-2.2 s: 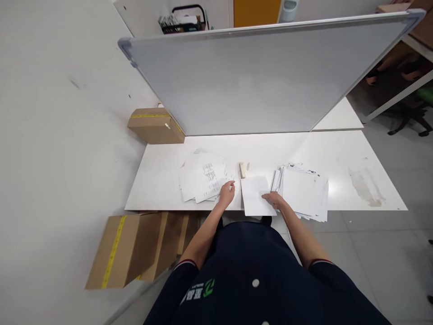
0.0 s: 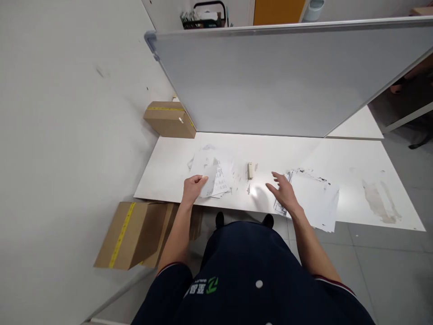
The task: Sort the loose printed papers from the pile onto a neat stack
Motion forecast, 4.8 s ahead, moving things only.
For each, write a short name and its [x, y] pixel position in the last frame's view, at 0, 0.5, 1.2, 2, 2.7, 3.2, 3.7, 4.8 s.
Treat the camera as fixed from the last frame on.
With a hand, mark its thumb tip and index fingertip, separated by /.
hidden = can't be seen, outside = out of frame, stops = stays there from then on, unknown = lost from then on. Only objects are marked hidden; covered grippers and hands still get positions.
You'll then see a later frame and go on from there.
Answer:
printed paper sheet: [210, 178] [237, 192] [281, 175] [258, 184] hidden hidden hidden hidden
printed paper form: hidden hidden [226, 181] [247, 199] [255, 188] [256, 191] [247, 194] [264, 193]
left hand: [207, 178]/[204, 183] [214, 172]/[221, 172] [206, 174]/[210, 170] [226, 176]/[230, 181] [240, 183]/[242, 181] [235, 181]/[235, 177] [236, 193]/[242, 191] [243, 182]/[246, 176]
right hand: [268, 184]/[271, 172] [250, 185]/[249, 185] [292, 173]/[291, 181] [258, 184]/[252, 180] [261, 186]/[259, 186] [264, 188]/[259, 185] [261, 195]/[257, 194] [269, 193]/[270, 193]

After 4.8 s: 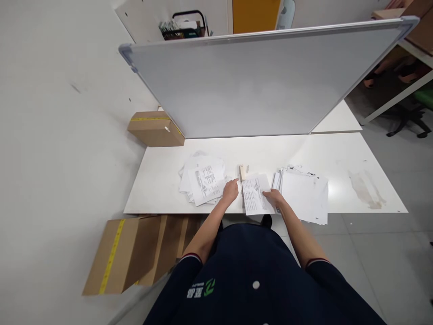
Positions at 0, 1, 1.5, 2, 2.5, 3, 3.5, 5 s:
printed paper form: [256, 194] [298, 193] stops
printed paper sheet: [207, 181] [207, 181] [207, 181] [229, 193] [232, 196] [270, 174] [249, 182] hidden
blank white paper sheet: hidden hidden hidden hidden hidden [211, 180] [229, 190] [242, 186]
left hand: [236, 185]/[239, 179] [215, 198]/[211, 188] [203, 198]/[207, 198] [225, 207]/[226, 210] [214, 189]/[220, 187] [200, 182]/[204, 180] [216, 184]/[220, 186] [229, 187]/[231, 185]
right hand: [263, 193]/[264, 193] [306, 193]/[311, 192] [270, 187]/[271, 182] [234, 189]/[235, 194] [242, 192]/[242, 196] [281, 174]/[281, 181] [250, 182]/[245, 183] [252, 186]/[250, 185]

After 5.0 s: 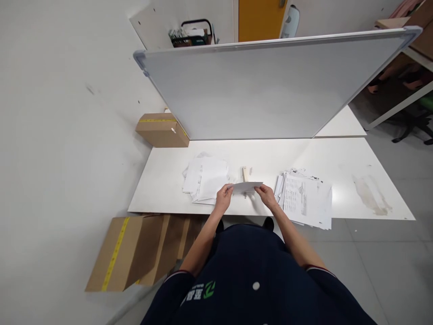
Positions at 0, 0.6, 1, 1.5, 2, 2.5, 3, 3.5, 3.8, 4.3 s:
blank white paper sheet: [246, 187] [241, 188] [247, 192] [261, 202] [260, 197] [267, 194] [306, 198] stops
blank white paper sheet: [212, 178] [212, 178] [212, 178] [212, 178] [212, 178] [212, 178] [212, 178] [211, 176] [233, 197] [244, 195]
left hand: [232, 188]/[234, 186] [230, 189]/[230, 187] [235, 196]/[234, 196] [236, 194]/[236, 190] [244, 189]/[246, 180] [242, 189]/[243, 179] [210, 189]/[199, 185] [213, 189]/[207, 184] [229, 202]/[229, 194] [220, 191]/[215, 186]
right hand: [255, 188]/[253, 187] [255, 193]/[252, 193] [262, 198]/[258, 196] [269, 200]/[269, 200] [268, 196]/[267, 196] [275, 194]/[274, 194] [304, 189]/[310, 185] [248, 192]/[248, 187] [240, 188]/[240, 190] [250, 193]/[250, 192]

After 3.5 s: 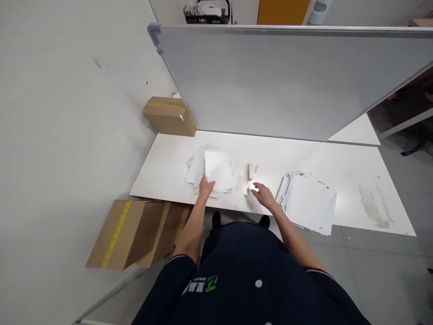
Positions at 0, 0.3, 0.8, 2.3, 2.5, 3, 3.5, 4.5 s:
blank white paper sheet: [216, 169] [238, 193] [248, 192] [249, 175] hidden hidden hidden hidden
printed paper sheet: hidden [209, 170] [212, 169] [239, 185] [243, 184] [253, 185] [254, 187] [253, 189]
left hand: [217, 182]/[212, 177] [234, 197]/[233, 190] [224, 185]/[219, 179] [242, 198]/[244, 199] [255, 209]/[257, 203] [239, 184]/[241, 182] [243, 186]/[245, 184] [240, 192]/[243, 190]
right hand: [252, 190]/[253, 184] [246, 185]/[245, 186] [254, 190]/[254, 190] [249, 182]/[244, 187] [250, 186]/[248, 185] [258, 187]/[255, 184] [259, 190]/[257, 186] [268, 191]/[265, 190]

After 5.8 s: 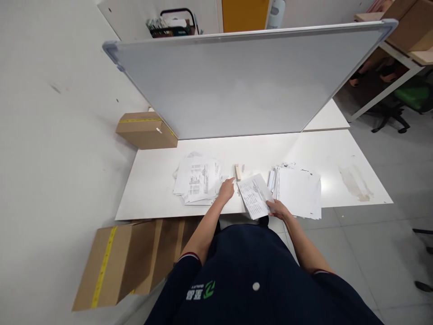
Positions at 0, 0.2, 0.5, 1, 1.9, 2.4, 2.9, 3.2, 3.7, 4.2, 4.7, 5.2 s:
printed paper sheet: [255, 196] [254, 192] [252, 191] [288, 185] [291, 188] stops
printed paper sheet: [199, 180] [199, 180] [199, 180] [199, 180] [205, 175] [217, 187] [232, 188] [232, 183] [230, 188] [237, 184] [241, 188] [240, 191]
blank white paper sheet: hidden hidden hidden hidden hidden [192, 177] [201, 179] [209, 182] hidden hidden hidden hidden
left hand: [233, 184]/[235, 178] [233, 185]/[238, 176] [234, 187]/[238, 178] [213, 188]/[205, 181] [201, 187]/[201, 187] [208, 194]/[210, 194] [207, 189]/[195, 186] [212, 187]/[212, 186] [217, 187]/[223, 187] [227, 188]/[228, 185] [230, 189]/[231, 187] [228, 188]/[227, 182]
right hand: [266, 202]/[265, 202] [263, 198]/[263, 198] [262, 197]/[261, 197] [294, 195]/[295, 194] [241, 188]/[241, 187] unknown

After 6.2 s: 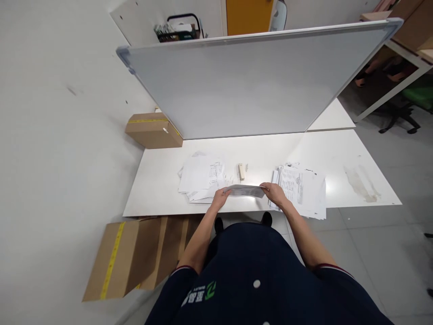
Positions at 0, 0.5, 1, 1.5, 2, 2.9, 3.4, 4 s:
printed paper sheet: [245, 190] [249, 196] [260, 194] [257, 189] [266, 185] [299, 188] stops
blank white paper sheet: hidden hidden [199, 173] [199, 173] [199, 173] [199, 173] [232, 190] [241, 186]
left hand: [231, 190]/[232, 190] [236, 191]/[235, 193] [237, 183]/[239, 176] [238, 184]/[242, 176] [233, 182]/[235, 175] [210, 183]/[211, 186] [224, 195]/[224, 189] [232, 189]/[226, 193]
right hand: [262, 188]/[259, 188] [263, 203]/[263, 204] [267, 207]/[269, 206] [262, 202]/[264, 202] [272, 200]/[274, 202] [254, 190]/[252, 194] [242, 181]/[240, 181] [253, 180]/[252, 179]

